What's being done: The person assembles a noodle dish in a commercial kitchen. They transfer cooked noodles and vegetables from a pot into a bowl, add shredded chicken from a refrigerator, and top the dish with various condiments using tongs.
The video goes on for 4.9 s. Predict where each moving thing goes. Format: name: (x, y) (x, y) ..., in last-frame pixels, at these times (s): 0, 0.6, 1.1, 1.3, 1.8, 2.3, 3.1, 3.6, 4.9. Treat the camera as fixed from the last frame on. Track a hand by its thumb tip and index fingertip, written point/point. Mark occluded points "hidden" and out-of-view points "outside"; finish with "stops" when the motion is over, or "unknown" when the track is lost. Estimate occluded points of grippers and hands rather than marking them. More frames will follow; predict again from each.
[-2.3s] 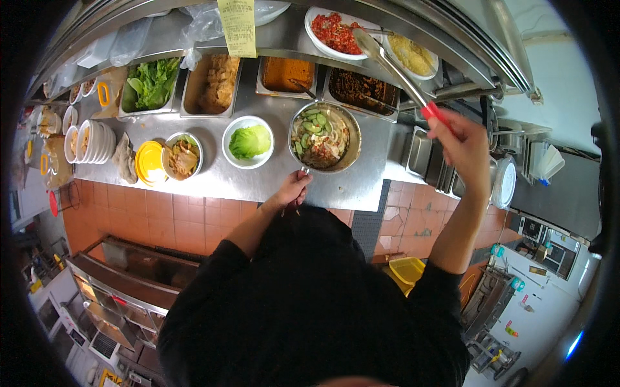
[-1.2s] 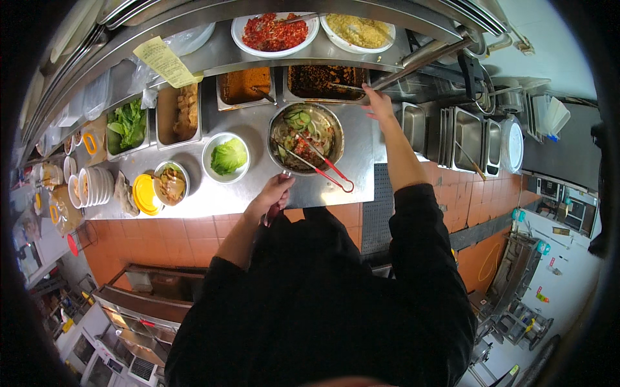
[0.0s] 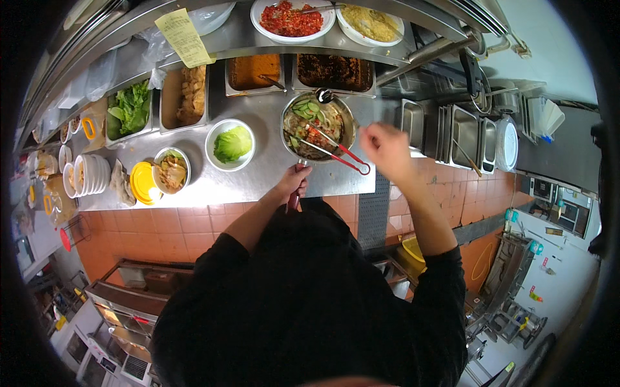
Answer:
steel saucepan with red handle: (318, 128) (318, 127) (318, 127) (319, 127) (322, 129) (301, 129) (286, 124) (286, 124) (289, 133)
small steel ladle: (337, 106) (338, 127) (349, 70) (362, 79) hidden hidden hidden hidden hidden
metal sauce spoon: (273, 82) (273, 82) (273, 82) (273, 82) (270, 80) (267, 76) (266, 72) (287, 133) (286, 79)
left hand: (311, 169)/(305, 173) (311, 167)/(305, 173) (312, 167)/(306, 174) (313, 167)/(307, 173) (316, 166)/(312, 171) (300, 171)/(295, 177) (289, 163)/(286, 171) (289, 163)/(286, 172) (288, 173)/(281, 182)
right hand: (362, 131)/(371, 138) (369, 149)/(376, 155) (366, 81)/(372, 89) (379, 70)/(386, 76) (280, 84)/(291, 90) (282, 75)/(285, 86) (299, 59)/(302, 75) (311, 161)/(316, 161) (340, 94)/(344, 87)

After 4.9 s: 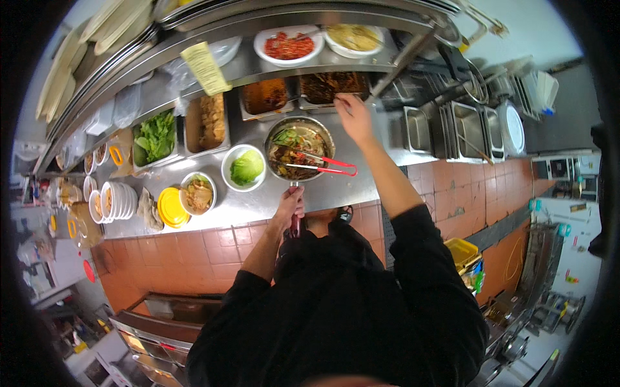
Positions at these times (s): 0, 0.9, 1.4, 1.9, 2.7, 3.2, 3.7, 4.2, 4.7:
steel saucepan with red handle: (299, 149) (498, 185) (538, 192) (544, 175) (552, 163) (560, 155) (560, 147) stops
red-handled metal tongs: (322, 164) (322, 164) (322, 164) (322, 164) (322, 164) (322, 164) (569, 154) (576, 140) (573, 132)
steel refrigerator door: hidden (557, 146) (557, 146) (557, 146) (571, 166) (575, 162) stops
left hand: (303, 187)/(298, 196) (487, 198)/(484, 200) (531, 197)/(529, 196) (541, 182)/(539, 182) (552, 176)/(551, 177) (560, 167)/(559, 169) (560, 160)/(559, 161) stops
right hand: (338, 105)/(341, 99) (438, 254)/(431, 259) (486, 250)/(479, 251) (562, 183)/(559, 181) (571, 186)/(569, 183) (566, 179)/(566, 174) (572, 162)/(572, 156) (577, 144)/(577, 144) (574, 136)/(575, 134)

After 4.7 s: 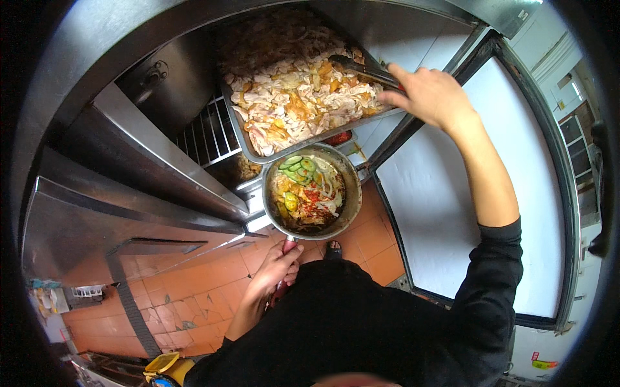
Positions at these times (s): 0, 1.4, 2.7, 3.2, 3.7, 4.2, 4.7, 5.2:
steel saucepan with red handle: (312, 192) (322, 197) (324, 193) (330, 190) (329, 190) (334, 192) (327, 195) (329, 195)
red-handled metal tongs: (376, 75) (404, 85) (371, 181) (382, 180) (409, 88) (389, 84) (416, 91) (415, 149)
left hand: (303, 248)/(297, 253) (310, 257)/(303, 262) (319, 252)/(312, 258) (323, 249)/(316, 254) (324, 251)/(316, 255) (326, 254)/(319, 259) (322, 258)/(316, 262) (323, 257)/(315, 262)
right hand: (391, 88)/(406, 73) (394, 76)/(405, 91) (404, 187)/(418, 170) (414, 193)/(420, 170) (429, 103)/(452, 103) (402, 97)/(414, 97) (421, 89)/(422, 104) (442, 163)/(439, 162)

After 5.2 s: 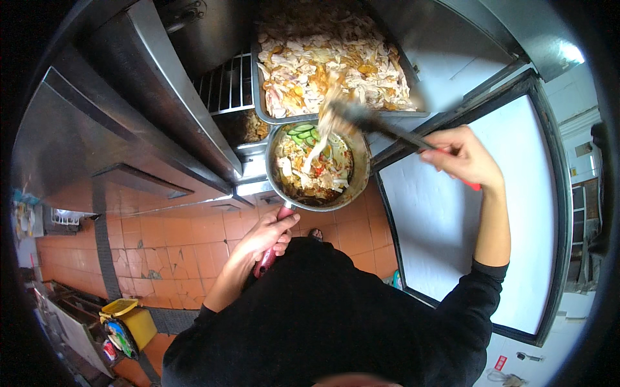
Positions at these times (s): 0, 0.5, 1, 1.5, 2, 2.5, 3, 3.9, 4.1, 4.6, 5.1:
steel saucepan with red handle: (318, 164) (320, 163) (322, 161) (316, 163) (316, 165) (320, 168) (320, 170) (323, 173) (326, 177) (320, 180) (299, 171)
red-handled metal tongs: (402, 136) (391, 165) (426, 90) (461, 91) (370, 164) (330, 186) (349, 206) (351, 192) (373, 189) (369, 84) (343, 64)
left hand: (299, 218)/(290, 221) (300, 217)/(292, 219) (301, 217)/(292, 220) (296, 220)/(289, 224) (297, 221)/(289, 225) (297, 223)/(292, 224) (296, 224)/(290, 227) (294, 226)/(294, 226) (294, 227)/(288, 228) (291, 232)/(286, 233) (278, 228)/(273, 229)
right hand: (423, 154)/(421, 155) (422, 181)/(425, 164) (434, 103)/(451, 109) (463, 105)/(470, 119) (406, 183)/(412, 169) (354, 196)/(366, 185) (373, 206)/(383, 200) (374, 205)/(386, 201) (389, 208)/(402, 207) (387, 112)/(413, 114) (363, 78)/(390, 70)

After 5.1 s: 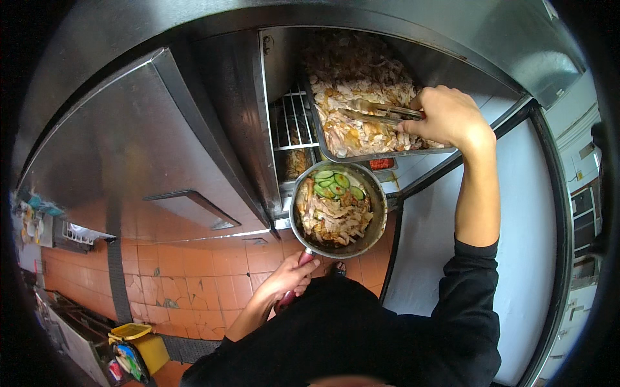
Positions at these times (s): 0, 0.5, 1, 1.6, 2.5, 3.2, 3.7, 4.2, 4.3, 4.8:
steel saucepan with red handle: (338, 210) (342, 204) (335, 201) (326, 205) (313, 206) (315, 213) (309, 215) (312, 231) (312, 230) (304, 226)
red-handled metal tongs: (386, 113) (404, 99) (394, 180) (374, 88) (411, 86) (366, 118) (394, 141) (366, 261) (402, 282) (512, 328)
steel refrigerator door: (480, 247) (480, 247) (480, 247) (480, 247) (480, 247) (480, 247) (480, 247) (480, 247) (480, 247) (481, 203)
left hand: (319, 263)/(314, 264) (323, 257)/(315, 260) (316, 256)/(309, 259) (309, 259)/(303, 261) (296, 260)/(289, 263) (295, 263)/(288, 265) (288, 265)/(281, 267) (284, 276)/(279, 279) (287, 279)/(285, 280) (295, 279)/(290, 282)
right hand: (404, 127)/(424, 118) (421, 119)/(434, 115) (426, 194)/(429, 173) (377, 98)/(396, 100) (416, 94)/(434, 110) (376, 132)/(392, 133) (404, 161)/(404, 171) (359, 284)/(378, 270) (378, 304)/(400, 294) (511, 313)/(513, 304)

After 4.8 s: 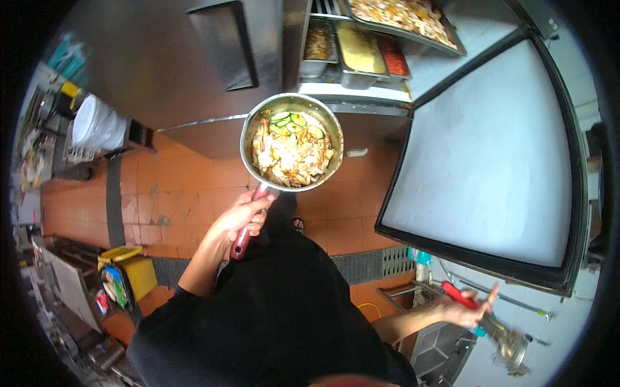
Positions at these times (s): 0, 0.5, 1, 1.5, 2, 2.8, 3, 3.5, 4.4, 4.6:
steel saucepan with red handle: (292, 142) (272, 138) (265, 137) (253, 109) (234, 137) (308, 131) (323, 111) (296, 96) (306, 108) (300, 103)
red-handled metal tongs: (484, 320) (475, 151) (411, 69) (301, 46) (261, 84) (341, 145) (349, 129) (304, 103) (303, 114) (320, 114)
steel refrigerator door: (489, 169) (467, 105) (485, 64) hidden hidden hidden hidden hidden hidden hidden
left hand: (273, 198)/(268, 200) (286, 186)/(282, 194) (293, 173)/(292, 183) (307, 136)/(310, 146) (274, 155)/(277, 163) (302, 175)/(296, 180) (301, 151)/(296, 154) (268, 133)/(264, 139) (280, 143)/(276, 152) (278, 141)/(275, 148)
right hand: (488, 303)/(493, 294) (467, 142)/(468, 140) (393, 77)/(397, 75) (332, 61)/(325, 55) (286, 95)/(286, 91) (352, 161)/(355, 152) (359, 149)/(363, 142) (312, 111)/(318, 119) (314, 139)/(316, 140) (328, 133)/(335, 138)

